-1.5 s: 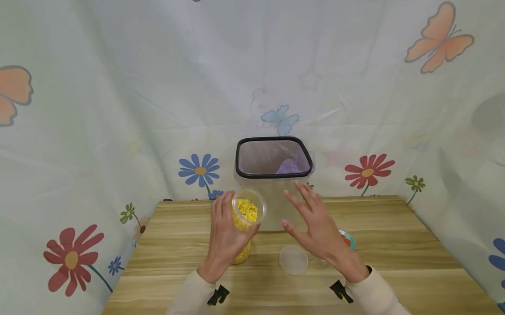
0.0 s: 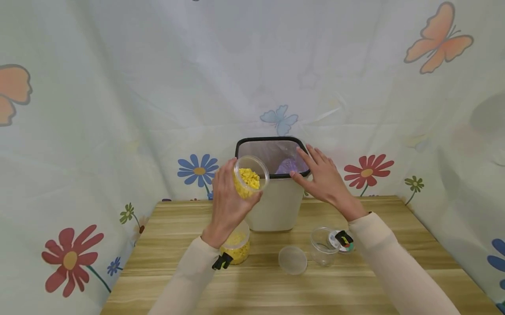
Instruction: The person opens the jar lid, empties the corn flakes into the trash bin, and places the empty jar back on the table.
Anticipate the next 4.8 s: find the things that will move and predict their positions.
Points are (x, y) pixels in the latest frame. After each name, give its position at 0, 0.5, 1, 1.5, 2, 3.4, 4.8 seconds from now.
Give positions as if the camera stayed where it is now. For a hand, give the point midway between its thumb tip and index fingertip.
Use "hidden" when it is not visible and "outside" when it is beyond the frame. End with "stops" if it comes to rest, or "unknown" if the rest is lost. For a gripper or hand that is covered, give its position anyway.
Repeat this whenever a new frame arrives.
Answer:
clear plastic corn flake jar: (249, 177) (247, 166) (248, 156) (247, 149) (247, 149) (251, 145) (248, 144)
left hand: (254, 175) (251, 163) (252, 154) (251, 148) (252, 147) (258, 143) (257, 143)
right hand: (298, 161) (298, 153) (300, 150) (303, 151) (309, 153) stops

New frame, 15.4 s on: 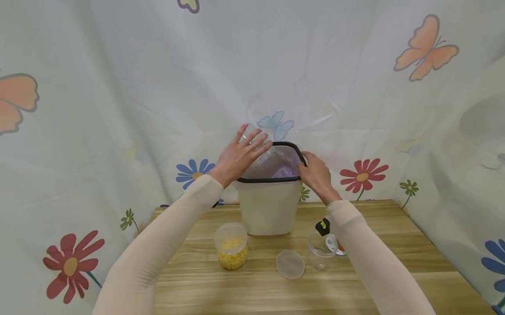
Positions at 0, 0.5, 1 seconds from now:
clear plastic corn flake jar: (256, 145) (248, 143) (245, 142)
left hand: (262, 151) (256, 146) (252, 143)

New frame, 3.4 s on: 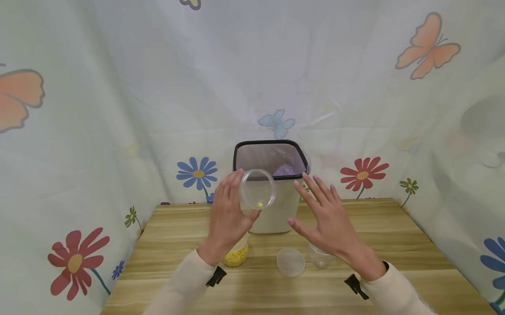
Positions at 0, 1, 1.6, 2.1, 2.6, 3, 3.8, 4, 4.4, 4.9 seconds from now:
clear plastic corn flake jar: (256, 191) (256, 220) (260, 228) (261, 234) (265, 240) (267, 242) (267, 244) stops
left hand: (256, 190) (260, 217) (264, 225) (265, 231) (269, 236) stops
right hand: (295, 200) (297, 218) (300, 230) (297, 238) (295, 241) (293, 243) (291, 243) stops

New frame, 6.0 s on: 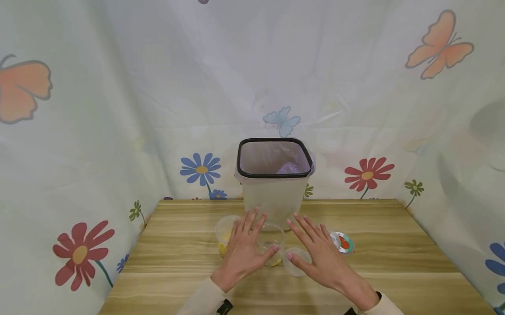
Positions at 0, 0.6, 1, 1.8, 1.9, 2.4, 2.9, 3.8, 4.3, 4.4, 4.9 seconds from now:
clear plastic corn flake jar with lid: (226, 236) (226, 236) (226, 236) (234, 235) (234, 235) (235, 236) (237, 234) (246, 223) (262, 220) (265, 220) (268, 220)
left hand: (274, 228) (258, 221) (248, 220) (232, 230) (232, 231) (237, 233) (239, 231) (250, 223) (265, 221) (267, 221) (274, 220)
right hand: (290, 235) (283, 229) (281, 228) unknown

